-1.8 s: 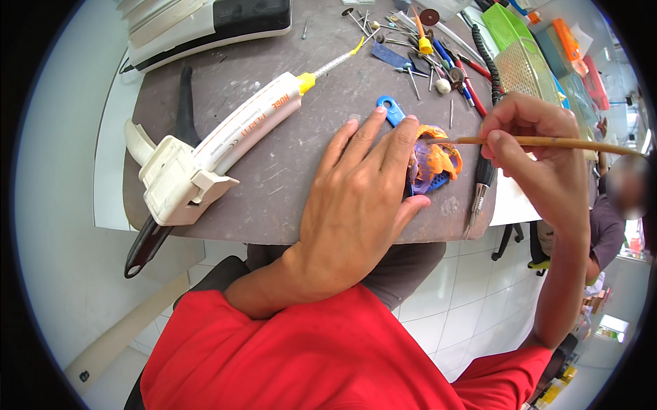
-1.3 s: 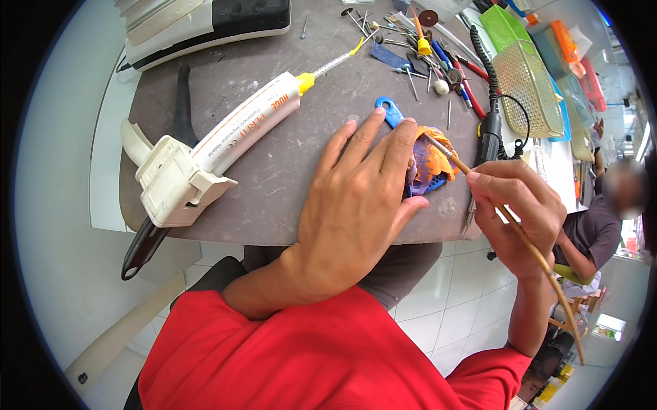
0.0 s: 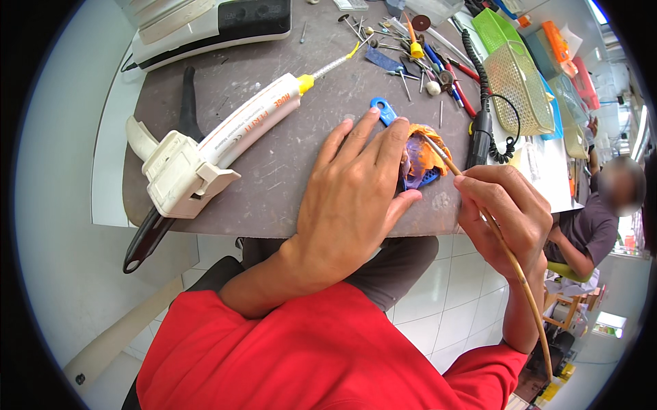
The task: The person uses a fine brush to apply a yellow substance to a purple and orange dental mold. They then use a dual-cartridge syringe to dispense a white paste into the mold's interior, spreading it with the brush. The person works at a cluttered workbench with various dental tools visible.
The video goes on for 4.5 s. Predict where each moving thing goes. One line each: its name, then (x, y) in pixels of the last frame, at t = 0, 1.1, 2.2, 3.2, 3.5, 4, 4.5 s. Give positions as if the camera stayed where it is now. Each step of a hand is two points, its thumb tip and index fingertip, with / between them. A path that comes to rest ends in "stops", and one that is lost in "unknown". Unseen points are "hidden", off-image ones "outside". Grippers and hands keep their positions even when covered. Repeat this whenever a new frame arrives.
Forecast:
fine wooden-handled brush: (507, 249) (538, 189) (539, 205) (536, 177) (544, 119) (457, 84) (457, 84)
white dual-cartridge dispensing gun: (217, 150) (217, 150) (217, 150) (217, 150) (217, 150) (225, 126) (486, 315)
left hand: (415, 195)/(408, 124) (393, 191)/(405, 127) (384, 193)/(398, 127) (389, 194)/(400, 123) (396, 194)/(384, 106) (252, 147)/(227, 105) (538, 343)/(535, 272)
right hand: (471, 195)/(467, 181) (503, 181)/(497, 169) (508, 190)/(505, 186) (502, 159)/(498, 160) (534, 74)/(533, 109) (522, 149)/(509, 155) (468, 286)/(477, 235)

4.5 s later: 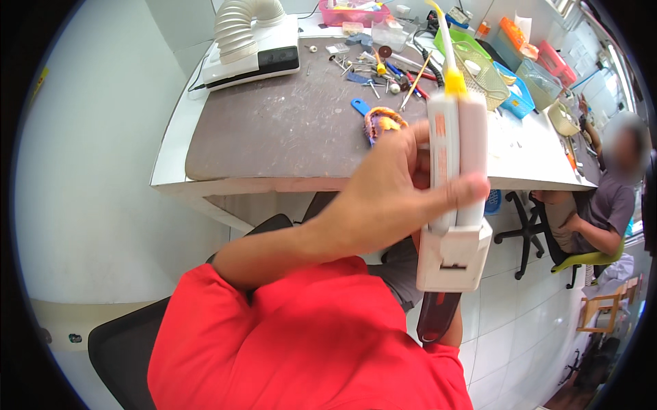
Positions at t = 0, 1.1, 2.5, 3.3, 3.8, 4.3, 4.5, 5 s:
white dual-cartridge dispensing gun: (456, 205) (480, 238) (475, 238) (473, 239) (470, 236) (480, 264) (472, 239) (472, 237)
left hand: (477, 161)/(466, 142) (435, 158)/(448, 156) (422, 157)/(433, 148) stops
right hand: (446, 208)/(449, 175) (445, 277)/(456, 269) (454, 278)/(465, 273) (456, 274)/(464, 271) (446, 273)/(462, 273) (447, 272)/(464, 270) (447, 284)/(469, 258) (450, 280)/(464, 258)

